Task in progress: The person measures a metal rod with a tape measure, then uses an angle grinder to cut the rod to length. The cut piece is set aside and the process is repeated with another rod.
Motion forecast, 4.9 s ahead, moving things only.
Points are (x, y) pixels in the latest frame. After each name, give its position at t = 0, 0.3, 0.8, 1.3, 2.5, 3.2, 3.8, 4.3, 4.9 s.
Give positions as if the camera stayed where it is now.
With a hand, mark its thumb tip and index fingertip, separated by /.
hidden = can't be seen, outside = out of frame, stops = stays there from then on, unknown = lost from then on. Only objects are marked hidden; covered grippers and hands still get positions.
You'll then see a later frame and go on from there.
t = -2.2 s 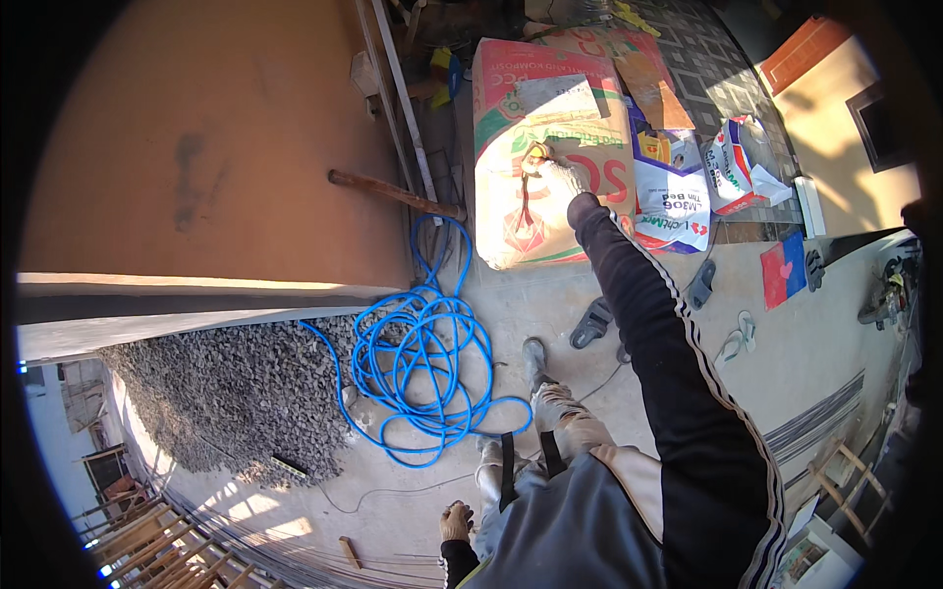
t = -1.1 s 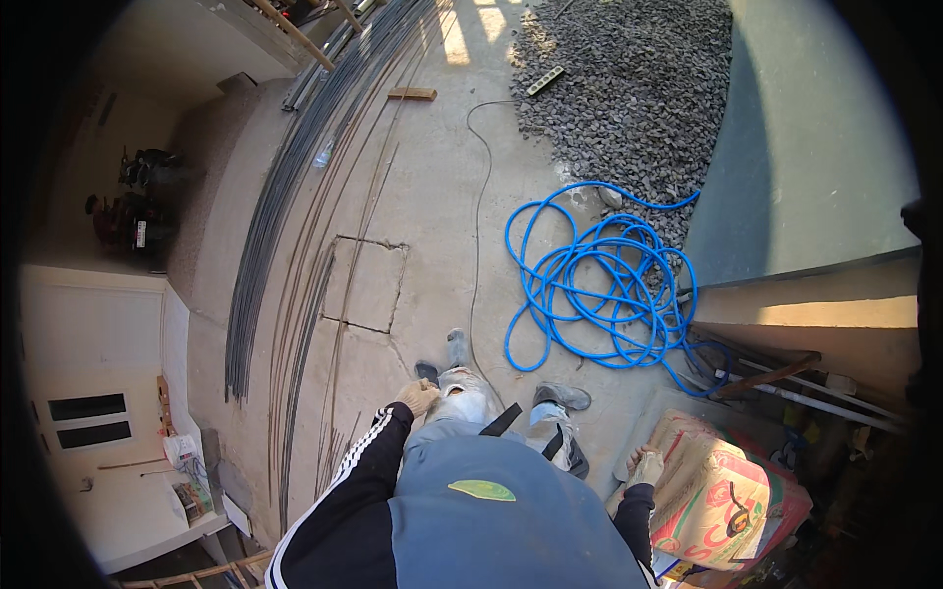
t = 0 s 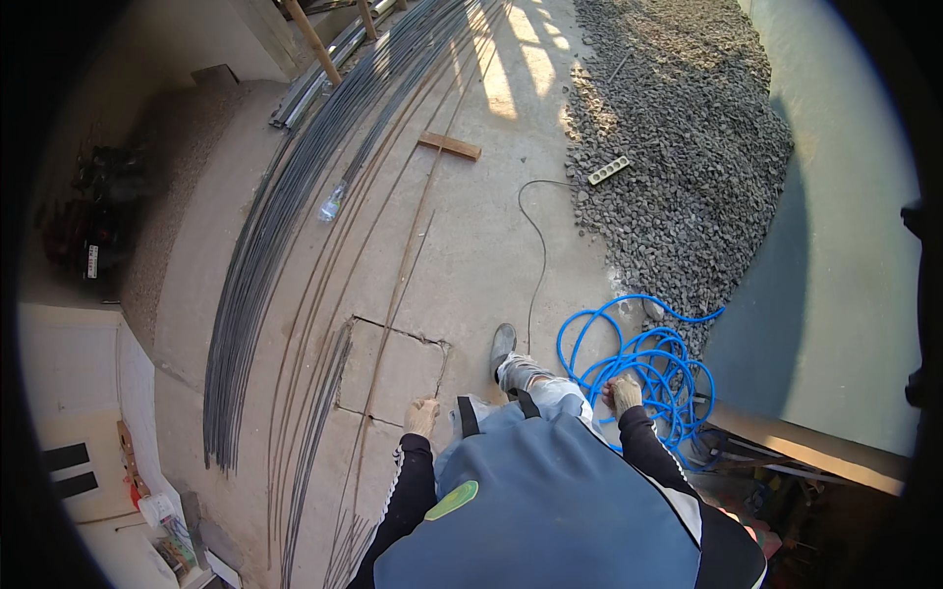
left hand: (433, 398)/(436, 397) (412, 396)/(414, 397) (410, 303)/(412, 308) (471, 302)/(470, 314) (343, 248)/(341, 251) (554, 395)/(554, 389) (609, 550)/(609, 547) outside outside
right hand: (616, 375)/(612, 380) (599, 296)/(594, 292) (521, 179)/(515, 178) (469, 190)/(468, 191) (507, 403)/(509, 405) (401, 514)/(405, 512) (424, 546)/(424, 545) outside outside

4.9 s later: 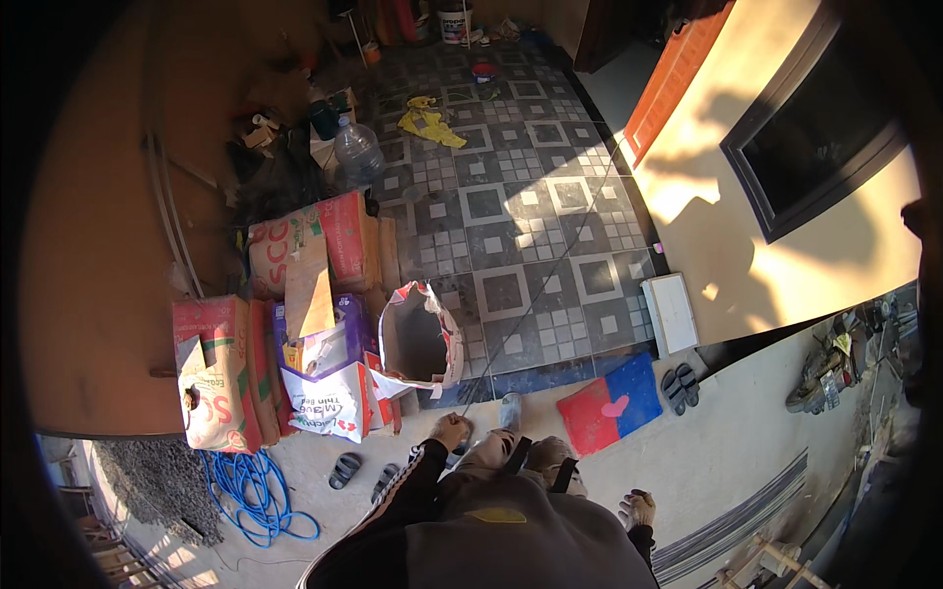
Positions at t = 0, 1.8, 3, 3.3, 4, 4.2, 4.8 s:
left hand: (463, 426)/(466, 425) (447, 82)/(445, 91) (435, 34)/(436, 38) (440, 30)/(443, 30) (436, 11)/(437, 13) (425, 20)/(422, 23) (431, 13)/(434, 17)
right hand: (634, 498)/(634, 490) (551, 54)/(552, 58) (437, 36)/(440, 37) (433, 26)/(435, 29) (420, 17)/(417, 21) (423, 17)/(424, 19) (426, 6)/(427, 10)

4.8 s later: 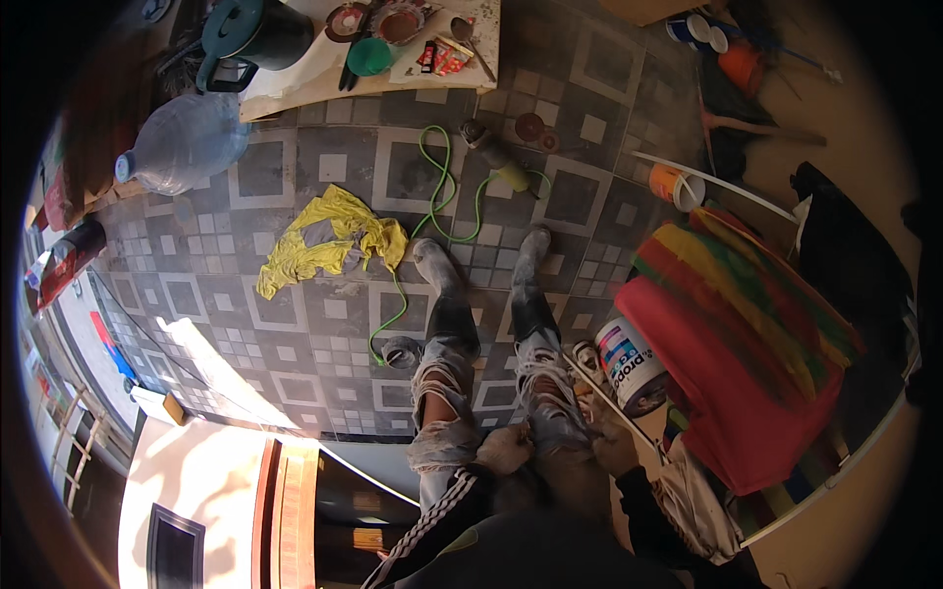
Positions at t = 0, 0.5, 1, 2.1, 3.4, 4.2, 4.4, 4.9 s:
green and black angle grinder: (495, 155) (495, 155) (489, 155) (529, 163) (536, 174) (522, 193) (532, 197) (541, 199)
large reddish-brown cutting disc: (529, 127) (529, 127) (529, 127) (568, 150) (545, 137) (510, 149) (528, 166) (536, 169)
left hand: (531, 447)/(530, 436) (559, 397)/(566, 385) (506, 155)/(480, 161) (533, 163)/(525, 146) (505, 153)/(522, 142) (482, 165)/(516, 156) (493, 167)/(522, 156) (508, 165)/(538, 161)
right hand: (595, 435)/(588, 424) (629, 304)/(629, 302) (536, 141)/(546, 120) (577, 149)/(586, 132) (537, 215)/(545, 169) (553, 173)/(556, 129) (533, 181)/(520, 138) (546, 186)/(535, 139)

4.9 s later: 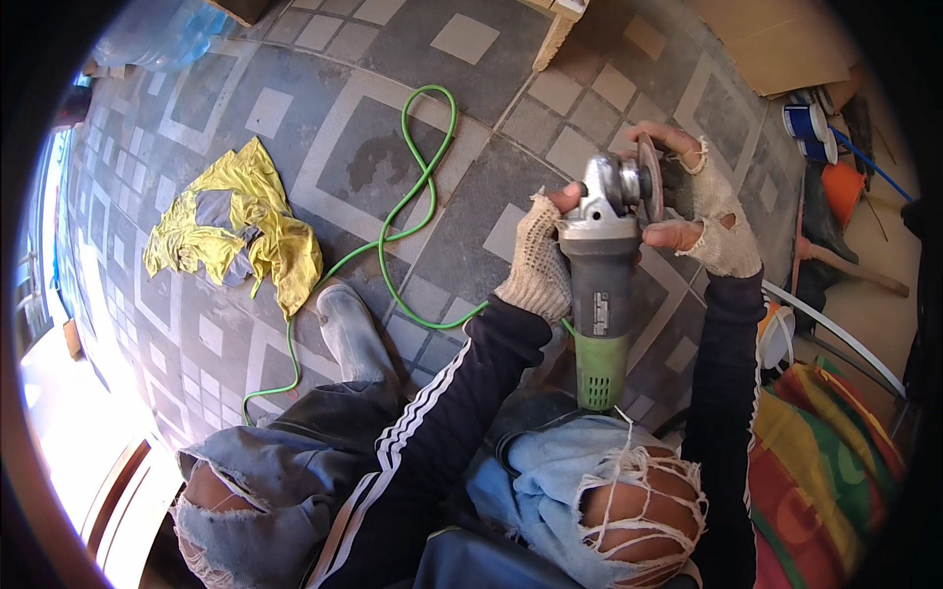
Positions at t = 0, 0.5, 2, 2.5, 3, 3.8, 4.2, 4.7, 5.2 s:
green and black angle grinder: (601, 283) (555, 287) (552, 284) (544, 288) stops
large reddish-brown cutting disc: (650, 181) (561, 172) (557, 172) (563, 173) (559, 182) (532, 182) (536, 184) (532, 186) (541, 186)
round metal lock nut: hidden hidden (641, 164) (618, 189) (605, 183) (581, 173) (579, 180) (571, 183) (544, 180)
left hand: (558, 182)/(619, 201) (469, 194)/(572, 190) (461, 190)/(574, 179) (460, 195)/(538, 180) (458, 203)/(530, 191) (457, 202)/(561, 198) (458, 203)/(563, 200) (463, 201)/(555, 195) (456, 208)/(566, 197)
right hand: (644, 246)/(647, 131) (670, 156)/(678, 118) (654, 163)/(639, 141) (555, 243)/(584, 129) (549, 247)/(593, 140) (586, 208)/(584, 160) (582, 214)/(588, 167) (573, 214)/(584, 162) (570, 215)/(588, 149)

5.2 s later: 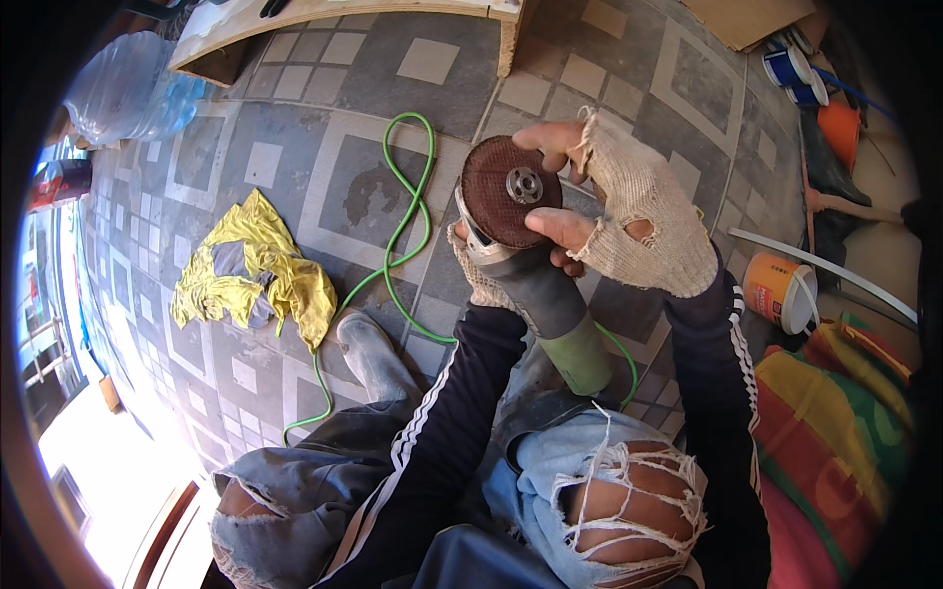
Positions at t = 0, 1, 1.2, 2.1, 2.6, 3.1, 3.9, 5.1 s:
green and black angle grinder: (544, 294) (542, 293) (544, 294) (557, 269) (569, 292) (578, 304) (579, 313) (642, 258)
large reddish-brown cutting disc: (511, 191) (510, 188) (512, 189) (592, 174) (626, 202) hidden hidden (672, 157)
round metal lock nut: (523, 184) (516, 183) (519, 184) (603, 176) hidden hidden hidden hidden
left hand: (445, 226)/(547, 196) (450, 217)/(537, 188) (440, 219)/(531, 186) (502, 205)/(542, 194) (548, 227)/(569, 228) (568, 248)/(586, 253) (565, 259)/(577, 254) (408, 287)/(385, 279)
right hand: (529, 216)/(532, 149) (561, 184)/(551, 175) (547, 194)/(534, 162) (586, 198)/(590, 114) (609, 194)/(602, 174) (638, 211)/(614, 204) (644, 221)/(618, 218) (623, 310)/(639, 253)

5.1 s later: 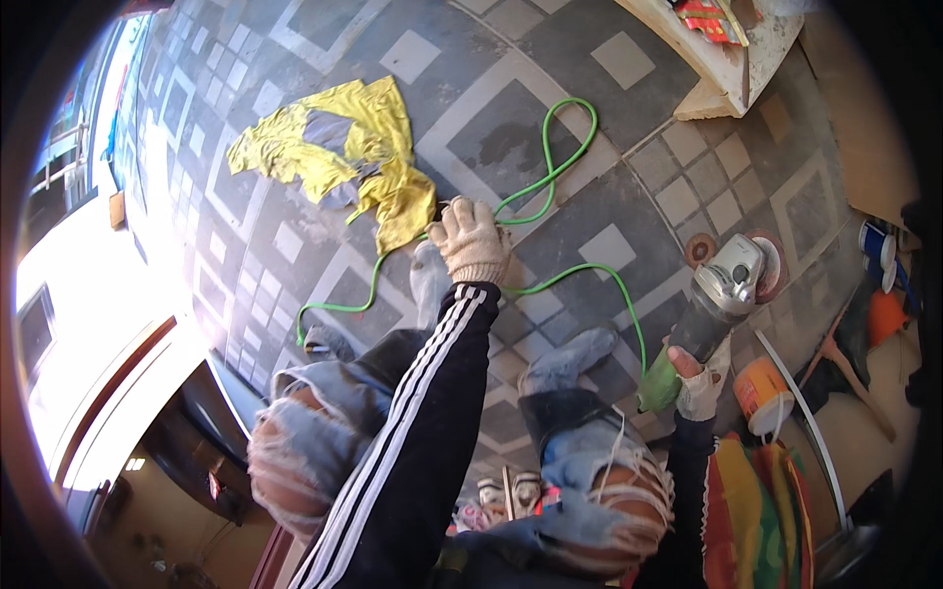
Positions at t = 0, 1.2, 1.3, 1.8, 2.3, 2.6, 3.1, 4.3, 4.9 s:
left hand: (502, 228)/(486, 211) (82, 488)/(83, 490) (77, 472)/(78, 472) (38, 332)/(39, 331) unknown

